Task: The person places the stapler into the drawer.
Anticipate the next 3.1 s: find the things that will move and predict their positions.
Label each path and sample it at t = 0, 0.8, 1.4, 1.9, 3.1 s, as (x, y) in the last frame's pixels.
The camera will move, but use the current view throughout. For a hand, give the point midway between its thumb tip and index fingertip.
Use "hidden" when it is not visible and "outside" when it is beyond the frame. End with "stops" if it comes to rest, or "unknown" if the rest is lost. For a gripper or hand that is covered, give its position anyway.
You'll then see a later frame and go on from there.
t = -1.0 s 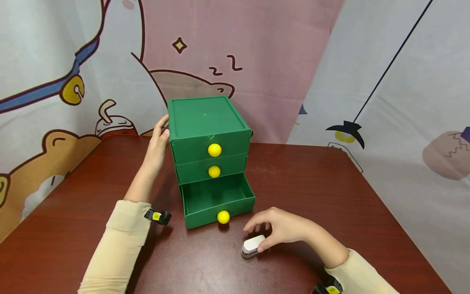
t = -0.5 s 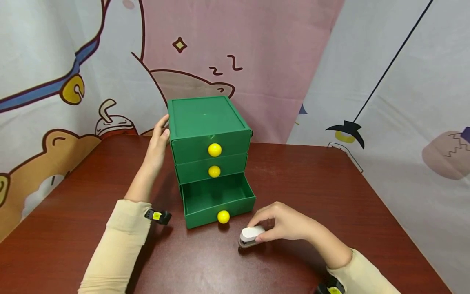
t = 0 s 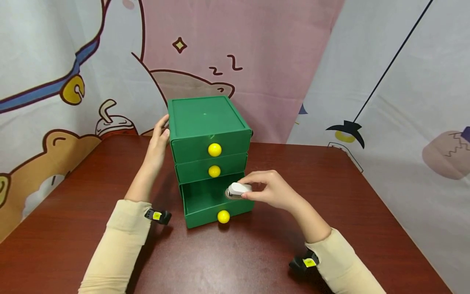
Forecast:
small white stapler: (238, 190) (225, 195) (226, 198) (228, 198) (223, 188)
green drawer with yellow knob: (218, 205) (218, 205) (218, 205) (218, 205) (213, 196)
right hand: (245, 193) (231, 196) (232, 196) (233, 201) (225, 202)

